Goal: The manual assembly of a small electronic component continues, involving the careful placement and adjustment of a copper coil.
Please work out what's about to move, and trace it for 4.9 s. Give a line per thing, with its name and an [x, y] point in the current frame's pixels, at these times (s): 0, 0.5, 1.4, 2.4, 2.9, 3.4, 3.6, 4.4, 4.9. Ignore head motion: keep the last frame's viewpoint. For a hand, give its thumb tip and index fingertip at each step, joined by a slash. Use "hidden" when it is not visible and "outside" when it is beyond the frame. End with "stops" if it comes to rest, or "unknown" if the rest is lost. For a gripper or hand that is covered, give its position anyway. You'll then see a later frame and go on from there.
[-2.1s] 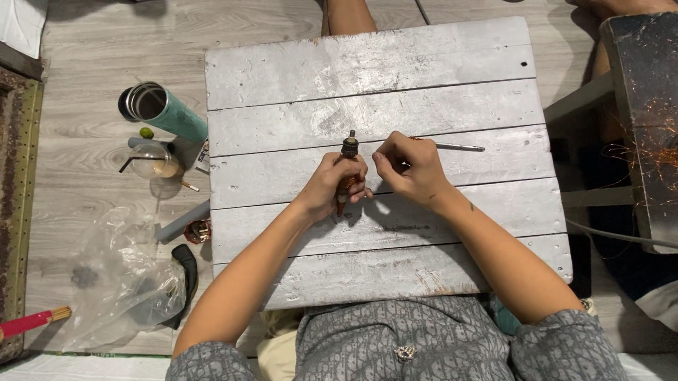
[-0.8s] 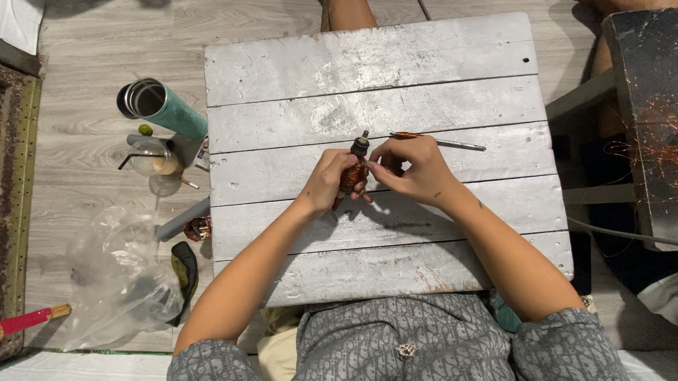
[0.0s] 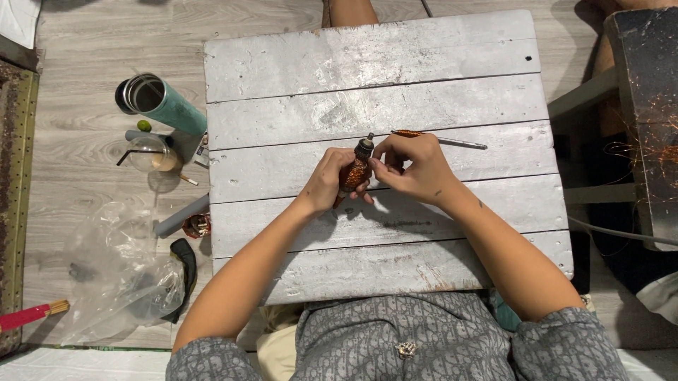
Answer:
copper-wound motor armature: [356, 173] [355, 176] [362, 186] [351, 194] [351, 196] [336, 173] [343, 194] [346, 194] [319, 166]
gray rod wrapped with copper wire: [440, 140] [440, 140] [440, 140] [440, 140] [444, 152] [438, 156] [433, 153] [458, 180] [462, 176]
left hand: [352, 155]/[363, 179] [353, 156]/[364, 181] [373, 176]/[357, 203] [363, 174]/[365, 200] [361, 187]/[352, 197] [345, 153]/[347, 163] [354, 184]/[356, 195] [357, 180]/[350, 194] [322, 143]/[334, 175]
right hand: [370, 161]/[374, 162] [374, 164]/[377, 165] [377, 172]/[379, 173] [371, 166]/[370, 169] [370, 181]/[372, 178] [364, 166]/[364, 168] [364, 161]/[365, 166] [369, 183]/[377, 193] [369, 172]/[357, 184]

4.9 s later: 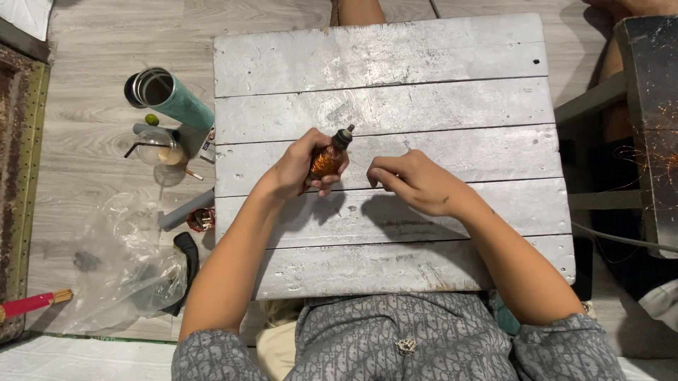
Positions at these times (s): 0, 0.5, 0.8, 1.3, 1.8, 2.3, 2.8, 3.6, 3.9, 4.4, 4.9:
copper-wound motor armature: [327, 161] [357, 210] [346, 182] [362, 213] [340, 172] [359, 204] [331, 155] [206, 109] [222, 104] [275, 125] [278, 120]
gray rod wrapped with copper wire: [469, 174] [472, 170] [472, 204] [482, 187] [493, 168] [505, 146] hidden hidden hidden [540, 123] [511, 96]
left hand: [331, 138]/[341, 170] [376, 196]/[356, 218] [360, 165]/[355, 192] [377, 198]/[357, 218] [352, 153]/[351, 183] [362, 195]/[356, 208] [340, 133]/[341, 168] [180, 81]/[220, 112] [199, 78]/[236, 105] [263, 103]/[290, 132] [266, 97]/[294, 126]
right hand: [377, 167]/[364, 180] [378, 168]/[380, 173] [377, 205]/[377, 208] [371, 169]/[378, 183] [372, 194]/[377, 198] [376, 179]/[391, 191] [372, 163]/[357, 160] [451, 102]/[448, 114] [487, 63]/[495, 94] [464, 65]/[468, 82] [459, 89]/[461, 77]

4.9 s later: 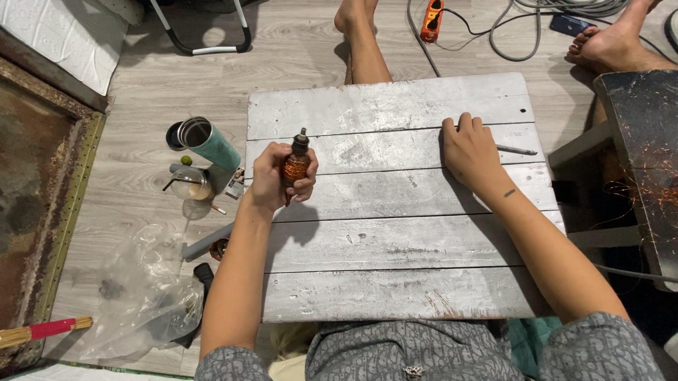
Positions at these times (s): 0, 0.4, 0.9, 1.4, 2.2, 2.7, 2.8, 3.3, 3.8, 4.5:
copper-wound motor armature: [296, 166] [317, 178] [333, 200] [353, 200] [354, 197] [359, 219] [357, 205] [355, 219] [341, 200] [356, 216]
gray rod wrapped with copper wire: [499, 147] [488, 147] [488, 147] [488, 147] [474, 162] [476, 165] [462, 164] [458, 167] [448, 175] [428, 167]
left hand: [287, 148]/[308, 171] [319, 159]/[332, 183] [348, 186]/[347, 210] [356, 179]/[360, 206] [351, 186]/[352, 205] [364, 195]/[354, 220] [358, 189]/[350, 214] [359, 199]/[349, 225] [345, 179]/[339, 210] [355, 194]/[344, 222]
right hand: [453, 141]/[454, 131] [370, 176]/[356, 145] [361, 179]/[358, 191] [371, 198]/[376, 198] [373, 203]/[370, 207] [371, 184]/[370, 186] [368, 195]/[371, 196] [371, 185]/[369, 189] [368, 194]/[369, 201] [369, 188]/[371, 194]

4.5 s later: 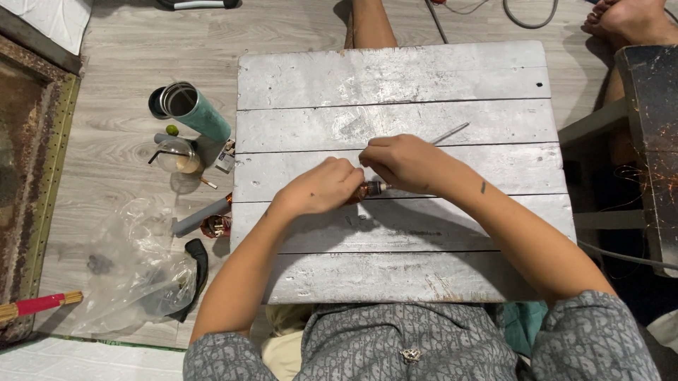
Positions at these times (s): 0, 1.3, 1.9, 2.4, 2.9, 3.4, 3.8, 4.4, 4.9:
copper-wound motor armature: [358, 192] [361, 196] [364, 193] [366, 197] [361, 189] [362, 181] [346, 160] [338, 157] [281, 131]
gray rod wrapped with copper wire: [439, 140] [423, 121] [409, 125] [406, 131] [403, 146] [391, 157] [394, 160] [394, 160] [413, 141]
left hand: [357, 168]/[346, 198] [365, 175]/[346, 202] [368, 174]/[349, 202] [369, 172]/[353, 206] [367, 165]/[354, 199] [362, 166]/[348, 195] [345, 136]/[335, 174] [344, 127]/[341, 168] [271, 103]/[296, 126]
right hand: [374, 161]/[375, 168] [377, 155]/[382, 165] [385, 168]/[383, 175] [383, 165]/[381, 170] [382, 184]/[382, 199] [379, 216]/[379, 224] [390, 229]/[377, 229] [431, 160]/[410, 162] [507, 91]/[496, 85]

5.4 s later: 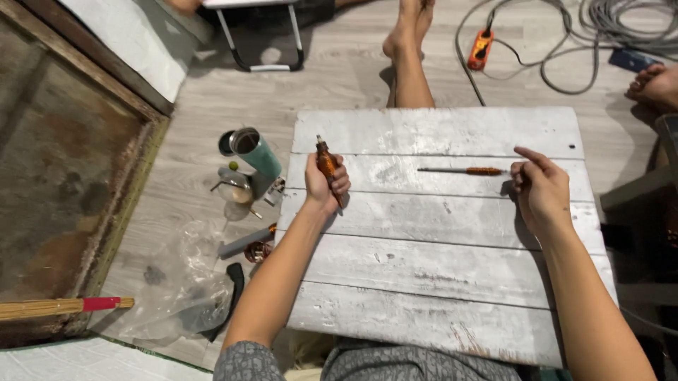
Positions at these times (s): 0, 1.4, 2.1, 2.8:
copper-wound motor armature: [328, 169] [347, 181] [353, 186] [395, 214]
left hand: [319, 150]/[338, 163] [342, 164]/[360, 182] [347, 165]/[366, 185] [399, 197]/[397, 228]
right hand: [523, 165]/[515, 150] [585, 172]/[589, 172] [557, 177]/[555, 170] [417, 218]/[423, 204]

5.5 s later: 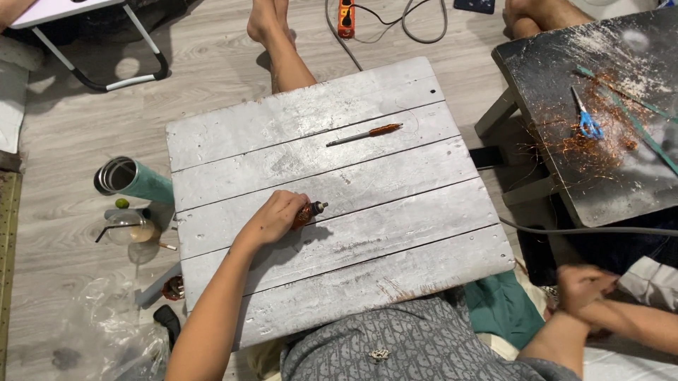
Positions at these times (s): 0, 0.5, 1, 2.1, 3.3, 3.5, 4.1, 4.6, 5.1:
copper-wound motor armature: [303, 215] [300, 213] [301, 209] [314, 207] [289, 199] [326, 231] [320, 232] [304, 213] [313, 215]
left hand: [303, 197]/[290, 216] [302, 194]/[291, 220] [302, 190]/[293, 217] [309, 191]/[307, 221] [294, 190]/[284, 203] [324, 222]/[319, 231] [320, 217]/[311, 230] [298, 195]/[291, 220] [305, 199]/[298, 224]

